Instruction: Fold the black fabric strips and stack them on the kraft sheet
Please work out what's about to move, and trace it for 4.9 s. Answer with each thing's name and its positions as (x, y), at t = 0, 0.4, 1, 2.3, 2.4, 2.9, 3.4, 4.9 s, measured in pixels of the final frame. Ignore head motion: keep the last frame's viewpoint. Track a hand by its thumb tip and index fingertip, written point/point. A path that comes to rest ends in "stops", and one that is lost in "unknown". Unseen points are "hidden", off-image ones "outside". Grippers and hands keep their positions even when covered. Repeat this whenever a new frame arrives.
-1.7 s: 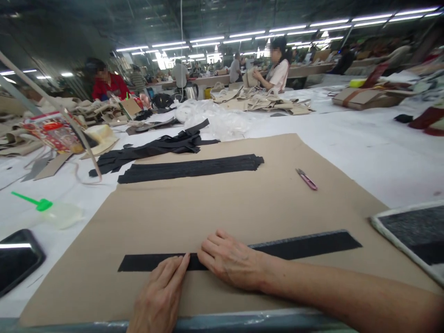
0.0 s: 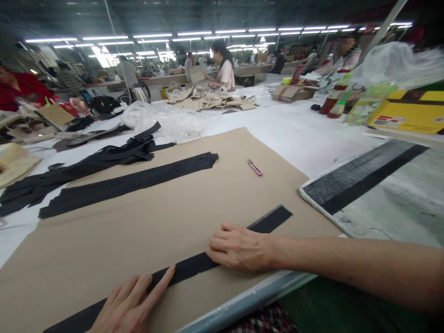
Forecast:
black fabric strip: (194, 265) (205, 262) (192, 269) (179, 277) (178, 276) (176, 275) (175, 279) (182, 277)
left hand: (137, 300)/(170, 268) (150, 288)/(175, 262) (168, 305)/(191, 279) (179, 312)/(193, 285) (180, 311)/(192, 283) (180, 310)/(193, 284) (129, 312)/(141, 282) (142, 302)/(176, 268)
right hand: (219, 258)/(218, 257) (230, 252)/(224, 251) (223, 256)/(221, 256) (186, 270)/(191, 272) (185, 262)/(188, 266) (182, 273)/(179, 265) (188, 268)/(190, 270) (202, 275)/(199, 271)

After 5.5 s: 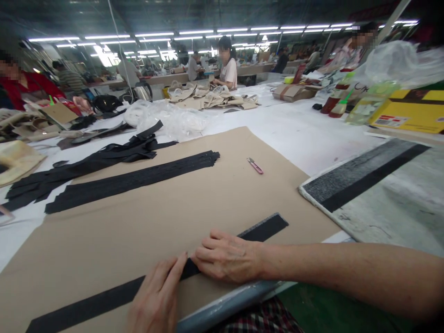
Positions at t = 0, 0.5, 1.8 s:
black fabric strip: (189, 268) (200, 263) (221, 258)
left hand: (162, 287)/(179, 259) (184, 281)/(197, 255) (204, 266)/(222, 248)
right hand: (203, 266)/(204, 264) (218, 257)/(220, 256) (251, 249)/(247, 246)

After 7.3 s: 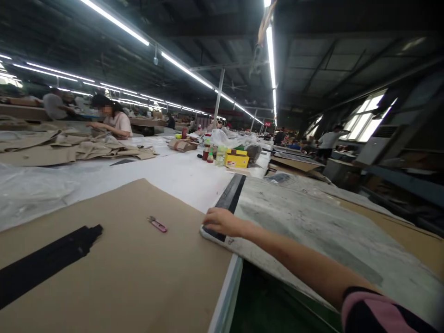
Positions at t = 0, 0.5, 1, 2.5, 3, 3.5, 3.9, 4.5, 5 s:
right hand: (206, 231)/(202, 229) (229, 233)/(226, 233) (229, 229)/(228, 231) unknown

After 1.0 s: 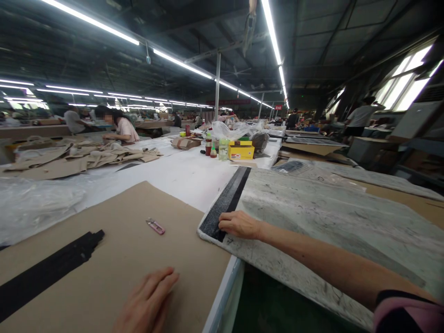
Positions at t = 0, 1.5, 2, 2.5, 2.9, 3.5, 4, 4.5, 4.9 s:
black fabric strip: (234, 198) hidden hidden hidden hidden hidden hidden hidden outside

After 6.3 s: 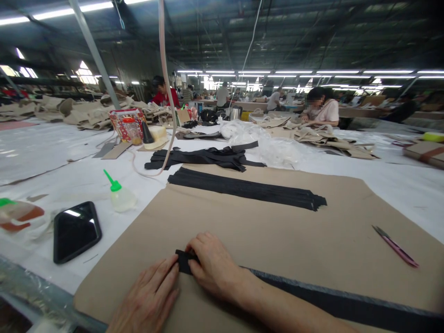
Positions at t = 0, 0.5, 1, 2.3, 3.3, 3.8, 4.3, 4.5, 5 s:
black fabric strip: (291, 290) (288, 289) (283, 286) (294, 286) (296, 287) (299, 287) (300, 290) (298, 292) (311, 295)
left hand: (176, 291)/(181, 267) (176, 290)/(180, 266) (174, 290)/(178, 267) (173, 283)/(181, 261) (167, 271)/(191, 258) (166, 276)/(196, 260) (165, 277)/(195, 262) (153, 273)/(178, 260) (224, 283)/(237, 265)
right hand: (194, 262)/(187, 257) (194, 265)/(185, 265) (194, 265)/(184, 262) (205, 263)/(204, 268) (206, 271)/(201, 268) (218, 273)/(214, 273) (242, 278)/(235, 278) (246, 279)/(237, 281) (245, 278)/(242, 278)

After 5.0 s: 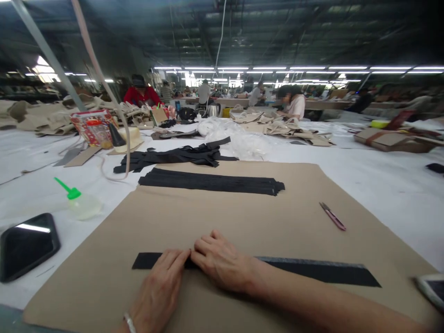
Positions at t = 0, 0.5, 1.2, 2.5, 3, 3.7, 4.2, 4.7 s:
black fabric strip: (253, 265) (250, 265) (247, 263) (256, 264) (263, 268) (286, 273) (302, 276) (317, 279)
left hand: (181, 268)/(195, 251) (180, 271)/(194, 253) (176, 272)/(202, 254) (214, 270)/(237, 257) (215, 268)/(248, 258) (271, 275)/(286, 266) (265, 274)/(304, 269) unknown
right hand: (199, 261)/(198, 262) (214, 259)/(213, 262) (224, 262)/(226, 263) (265, 268)/(268, 271) (288, 273)/(286, 273) (307, 279)/(304, 278) (334, 284)/(328, 283) (362, 291)/(353, 289)

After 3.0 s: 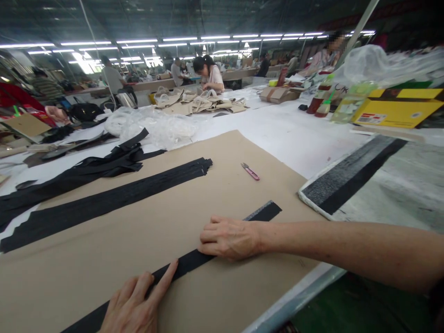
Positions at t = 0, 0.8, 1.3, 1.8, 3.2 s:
black fabric strip: (191, 261) (210, 253) (224, 245) (234, 241) (259, 229)
left hand: (140, 298)/(174, 262) (198, 263)/(211, 244) (197, 263)/(224, 238) unknown
right hand: (211, 252)/(211, 252) (226, 247)/(226, 245) (246, 236)/(245, 236) (263, 229)/(261, 228) (292, 218)/(283, 216)

